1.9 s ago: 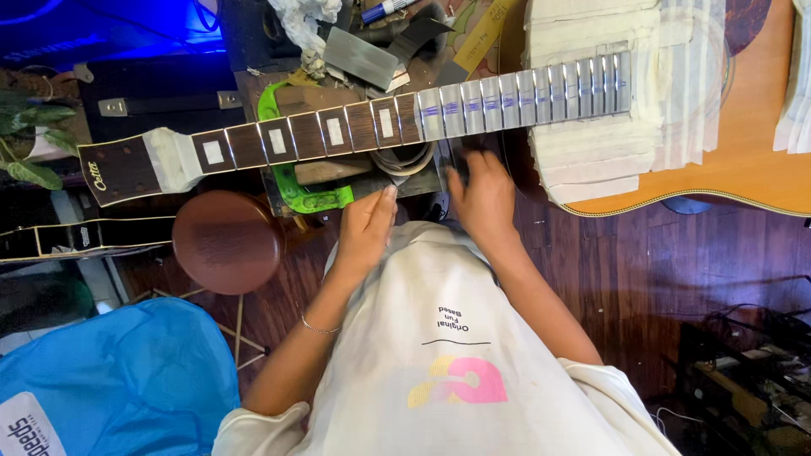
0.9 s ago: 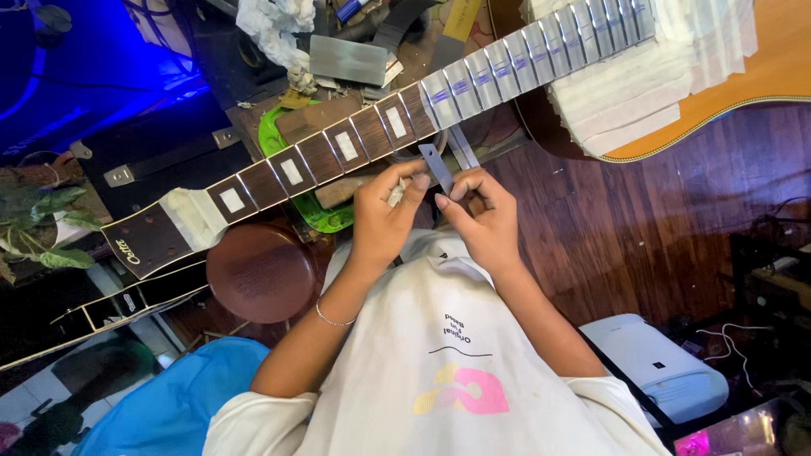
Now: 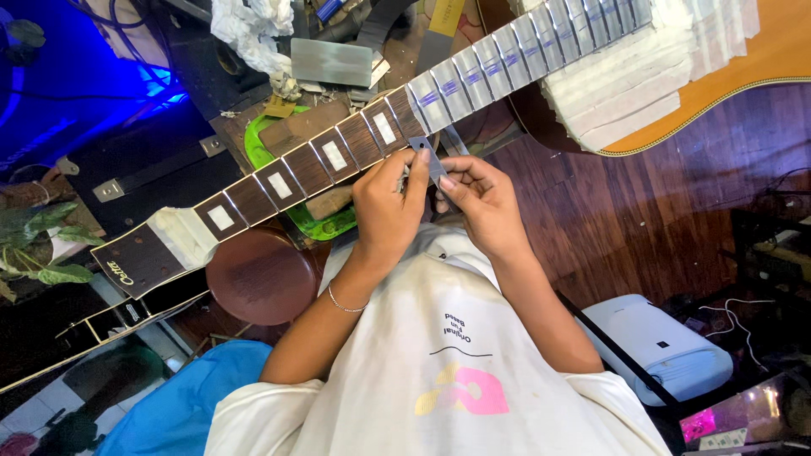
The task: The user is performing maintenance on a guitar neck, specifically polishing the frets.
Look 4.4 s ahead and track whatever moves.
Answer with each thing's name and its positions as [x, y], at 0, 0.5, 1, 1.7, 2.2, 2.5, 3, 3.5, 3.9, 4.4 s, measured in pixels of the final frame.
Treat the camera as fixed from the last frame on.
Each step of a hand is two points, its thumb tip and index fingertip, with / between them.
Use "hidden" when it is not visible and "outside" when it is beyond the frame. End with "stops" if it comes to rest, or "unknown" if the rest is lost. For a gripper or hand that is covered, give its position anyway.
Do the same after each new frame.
grey metal cutter blade: [430, 161] [430, 160] [429, 161] [431, 158] [432, 158] [429, 159] [432, 157] [433, 155] [464, 171] [463, 153]
left hand: [421, 152]/[426, 164] [425, 150]/[427, 163] [423, 152]/[427, 167] [425, 149]/[429, 160] [424, 150]/[429, 157] [422, 153]/[426, 164] [423, 149]/[430, 157] [424, 149]/[432, 153] [407, 140]/[411, 136] [428, 134]/[426, 143]
right hand: [443, 179]/[440, 167] [443, 182]/[440, 169] [441, 183]/[440, 171] [440, 180]/[439, 168] [441, 181]/[440, 169] [439, 185]/[438, 172] [441, 180]/[440, 168] [441, 180]/[440, 168] [472, 190]/[471, 178] [466, 156]/[468, 143]

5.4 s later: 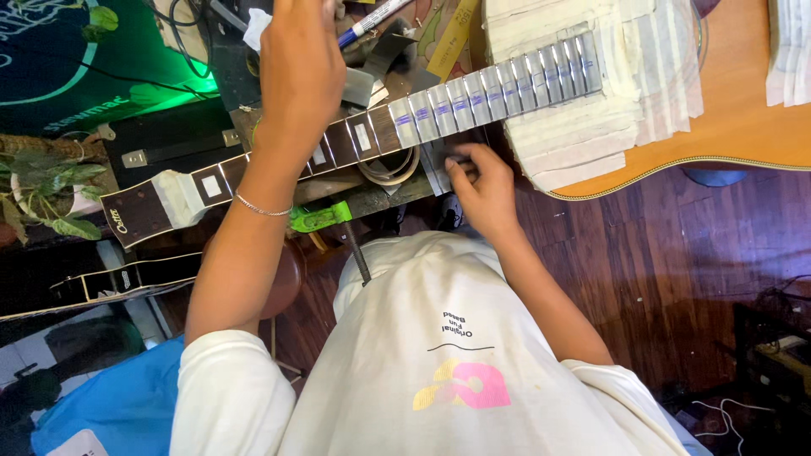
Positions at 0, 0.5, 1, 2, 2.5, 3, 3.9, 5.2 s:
left hand: [322, 4]/[326, 13] [426, 188]/[426, 145] [448, 237]/[454, 168] [406, 105]/[415, 99] [405, 105]/[405, 102] [394, 104]/[402, 93] [403, 92]/[408, 79] [366, 106]/[376, 110]
right hand: [453, 163]/[450, 154] [436, 195]/[413, 189] [469, 180]/[456, 181] [467, 168]/[457, 192] [467, 161]/[459, 189] stops

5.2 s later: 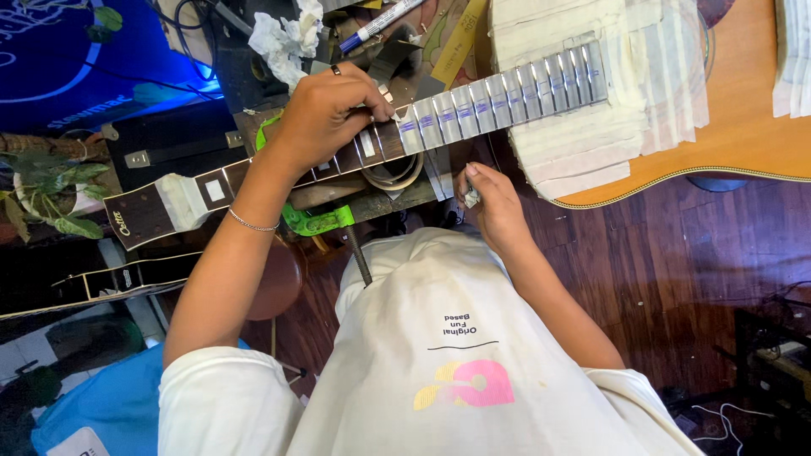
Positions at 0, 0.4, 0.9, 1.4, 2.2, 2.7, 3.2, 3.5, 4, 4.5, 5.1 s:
crumpled masking tape wad: [470, 198] [467, 196] [440, 193] [436, 188] [429, 188] [431, 191] [432, 190] [432, 196] [439, 184] [446, 170] [462, 182]
left hand: [371, 113]/[381, 119] [375, 130]/[379, 141] [427, 213]/[428, 209] [405, 198]/[412, 196] [405, 190]/[409, 177] [404, 189]/[409, 176] [413, 171]/[417, 159] [414, 164]/[417, 169] [415, 159]/[410, 176] [409, 177]/[403, 167] [416, 150]/[417, 147]
right hand: [467, 169]/[465, 194] [465, 166]/[460, 194] [441, 171]/[427, 166] [417, 155]/[433, 160] [416, 150]/[437, 153] [421, 150]/[443, 159] [422, 154]/[449, 154] [423, 158]/[449, 159] [426, 158]/[451, 162] [425, 158]/[454, 168] [433, 170]/[456, 177]

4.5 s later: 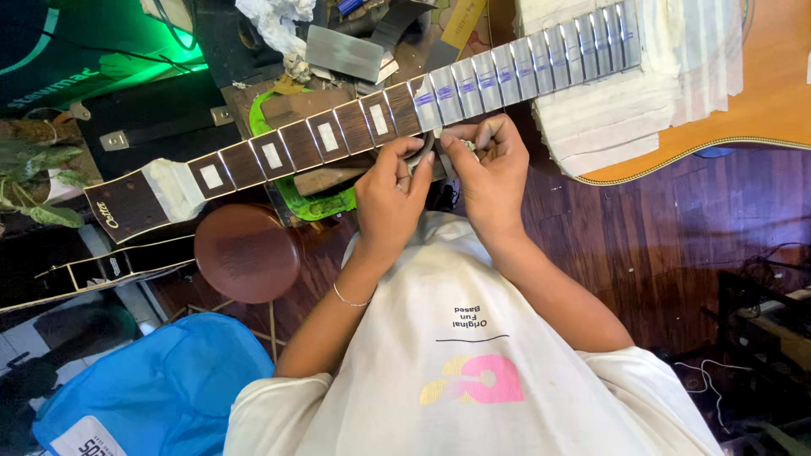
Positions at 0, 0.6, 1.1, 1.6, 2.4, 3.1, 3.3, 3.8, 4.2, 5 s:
crumpled masking tape wad: [469, 148] [485, 161] [460, 177] [449, 173] [449, 172] [455, 179] [459, 180] [473, 157] [502, 148] [531, 142]
left hand: [426, 157]/[420, 146] [437, 127]/[438, 124] [387, 126]/[402, 106] [384, 166]/[396, 156] [388, 168]/[401, 160] [389, 169]/[402, 161] [389, 168]/[401, 160] [390, 167]/[401, 159] [426, 150]/[426, 126] [419, 125]/[415, 127]
right hand: [445, 135]/[478, 146] [452, 148]/[478, 156] [439, 138]/[467, 140] [433, 130]/[464, 136] [426, 130]/[461, 127] [431, 136]/[465, 136] [435, 136]/[468, 138] [434, 143]/[467, 155] [462, 128]/[498, 148] [495, 115]/[529, 138]

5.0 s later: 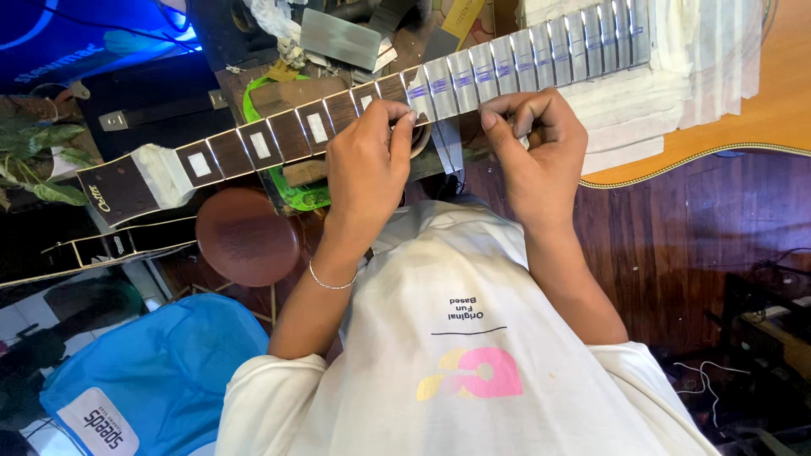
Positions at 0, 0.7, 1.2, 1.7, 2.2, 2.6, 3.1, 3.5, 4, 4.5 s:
grey metal cutter blade: [454, 142] [454, 142] [454, 142] [454, 142] [454, 142] [454, 142] [449, 132] [460, 163] [435, 95] [415, 89]
crumpled masking tape wad: [523, 139] [545, 129] [536, 130] [505, 154] [445, 186] [409, 204] [381, 199] [377, 187] [339, 141] [342, 41]
left hand: [409, 117]/[404, 119] [411, 60]/[405, 64] [450, 54]/[450, 61] [371, 117]/[392, 113] [424, 202]/[436, 199] [403, 190]/[415, 211] [416, 198]/[400, 215] [404, 186]/[391, 192] [375, 128]/[362, 123] [364, 36]/[369, 22]
right hand: [487, 110]/[520, 136] [511, 101]/[543, 124] [504, 108]/[532, 123] [470, 142]/[473, 138] [407, 195]/[398, 159] [442, 179]/[446, 141] [448, 145]/[470, 138] [466, 189]/[479, 183] [440, 126]/[450, 83] [426, 118]/[430, 79]

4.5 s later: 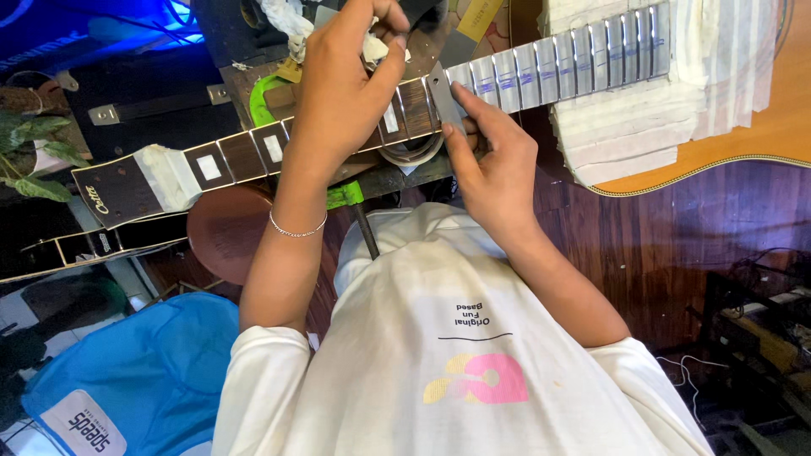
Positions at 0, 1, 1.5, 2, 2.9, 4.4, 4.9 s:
crumpled masking tape wad: [374, 49] [372, 42] [376, 49] [377, 51] [377, 51] [388, 67] [390, 67]
left hand: [396, 46]/[402, 31] [393, 37]/[400, 26] [396, 44]/[401, 36] [398, 46]/[402, 39] [398, 44]/[402, 37] [404, 69]/[410, 67] [407, 65]/[413, 66]

